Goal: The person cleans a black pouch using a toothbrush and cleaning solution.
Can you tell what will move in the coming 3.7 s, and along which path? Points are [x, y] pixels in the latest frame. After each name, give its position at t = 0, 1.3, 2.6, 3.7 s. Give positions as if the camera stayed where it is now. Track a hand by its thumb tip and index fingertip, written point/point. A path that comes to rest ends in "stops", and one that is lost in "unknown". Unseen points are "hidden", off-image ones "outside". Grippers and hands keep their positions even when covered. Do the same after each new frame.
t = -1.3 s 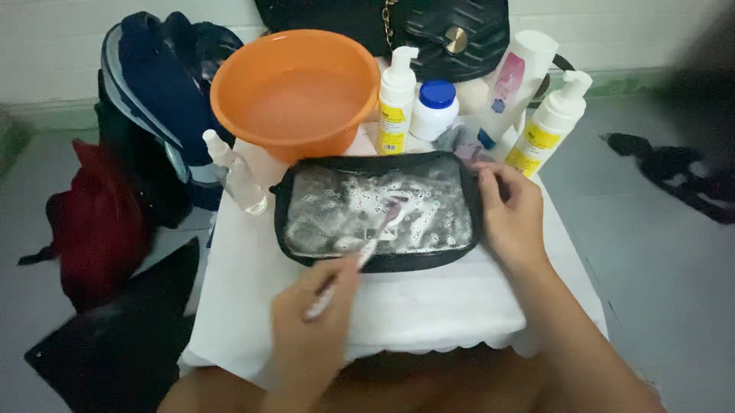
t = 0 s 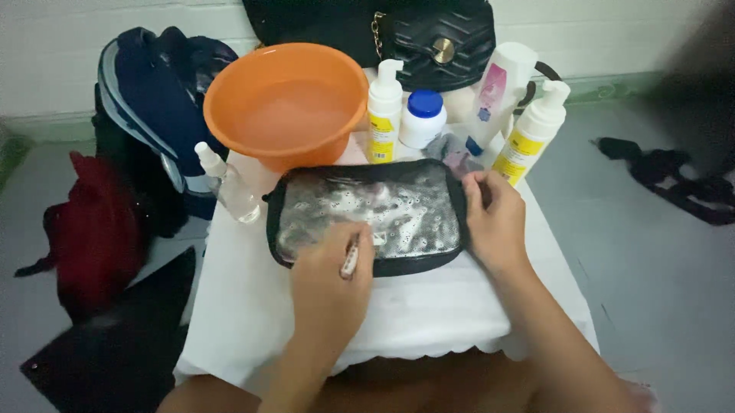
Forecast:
white and purple toothbrush: [355, 244] [311, 274] [362, 278] [327, 259]
left hand: [357, 236]/[356, 232] [321, 321]/[266, 275] [320, 327]/[309, 316] [311, 282]/[298, 274]
right hand: [466, 181]/[463, 185] [464, 184]/[462, 186] [465, 186]/[464, 189] [496, 412]/[480, 411]

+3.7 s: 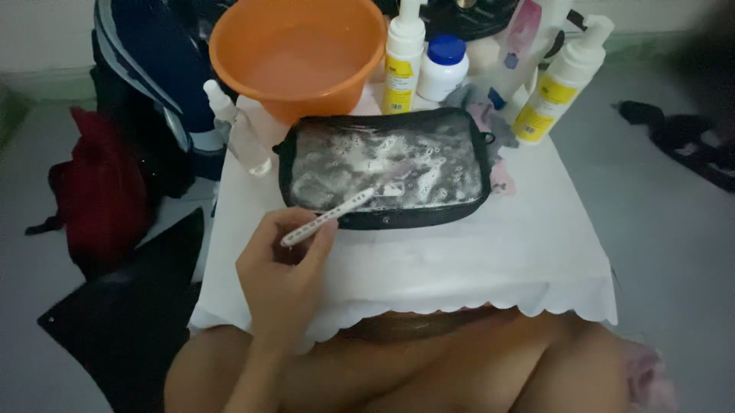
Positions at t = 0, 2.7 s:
right hand: [504, 370]/[488, 369] [475, 403]/[472, 382]

